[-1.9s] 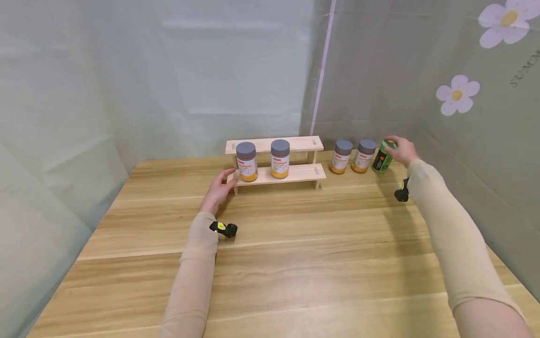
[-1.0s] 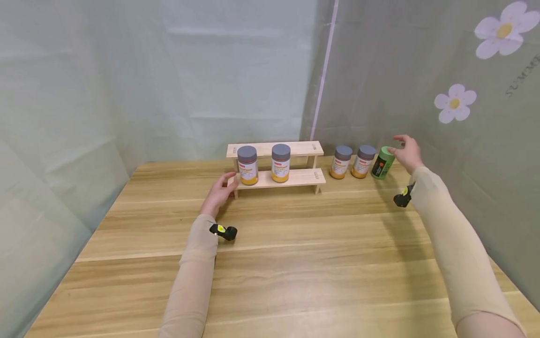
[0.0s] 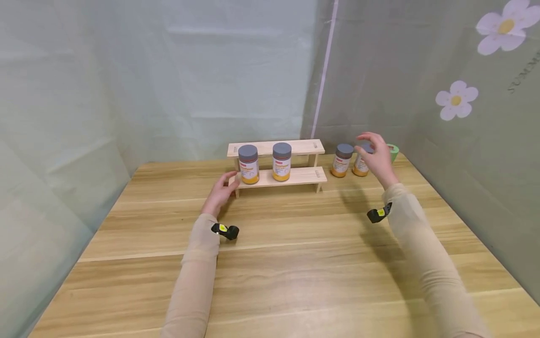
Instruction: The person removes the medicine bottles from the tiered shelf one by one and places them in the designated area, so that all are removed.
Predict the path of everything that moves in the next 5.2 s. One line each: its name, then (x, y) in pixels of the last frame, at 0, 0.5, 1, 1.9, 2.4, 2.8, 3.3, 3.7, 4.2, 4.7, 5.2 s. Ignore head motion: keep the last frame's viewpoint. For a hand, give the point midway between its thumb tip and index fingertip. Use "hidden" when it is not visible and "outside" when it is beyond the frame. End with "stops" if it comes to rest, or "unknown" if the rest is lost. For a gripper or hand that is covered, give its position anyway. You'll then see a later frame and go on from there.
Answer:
white and orange medicine bottle with gray cap: (282, 161) (282, 161) (282, 161) (282, 161) (282, 161) (282, 161) (285, 162) (299, 159) (323, 158) (338, 160) (349, 162)
right hand: (348, 142) (328, 155) (307, 157) (280, 159) (276, 154) (274, 152) (277, 151) (294, 148) (319, 146) (334, 148) (346, 150)

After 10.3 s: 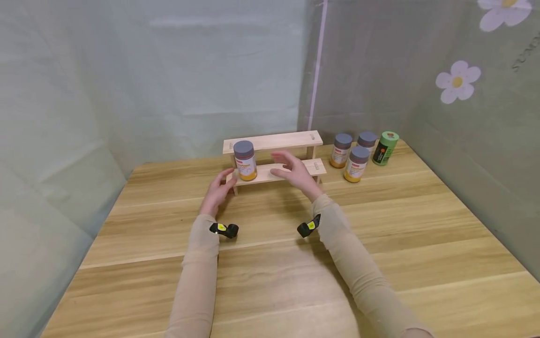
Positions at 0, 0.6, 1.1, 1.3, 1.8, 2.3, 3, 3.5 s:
white and orange medicine bottle with gray cap: (246, 161) (246, 161) (246, 161) (246, 162) (246, 162) (255, 159) (269, 152) (290, 148)
right hand: (262, 161) (246, 162) (239, 160) (236, 158) (234, 160) (244, 157) (259, 149) (282, 145)

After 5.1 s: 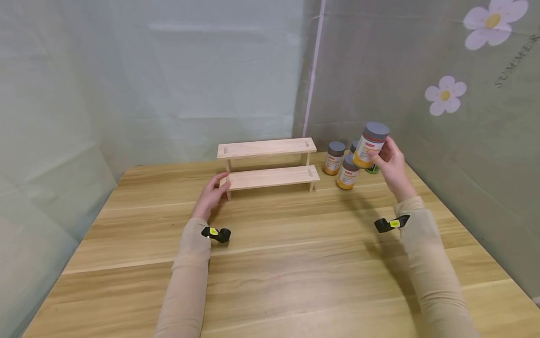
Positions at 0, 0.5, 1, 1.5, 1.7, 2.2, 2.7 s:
white and orange medicine bottle with gray cap: (370, 146) (381, 147) (379, 154) (375, 164) (372, 167) stops
right hand: (362, 141) (373, 143) (373, 152) (369, 160) (365, 162) (364, 164) unknown

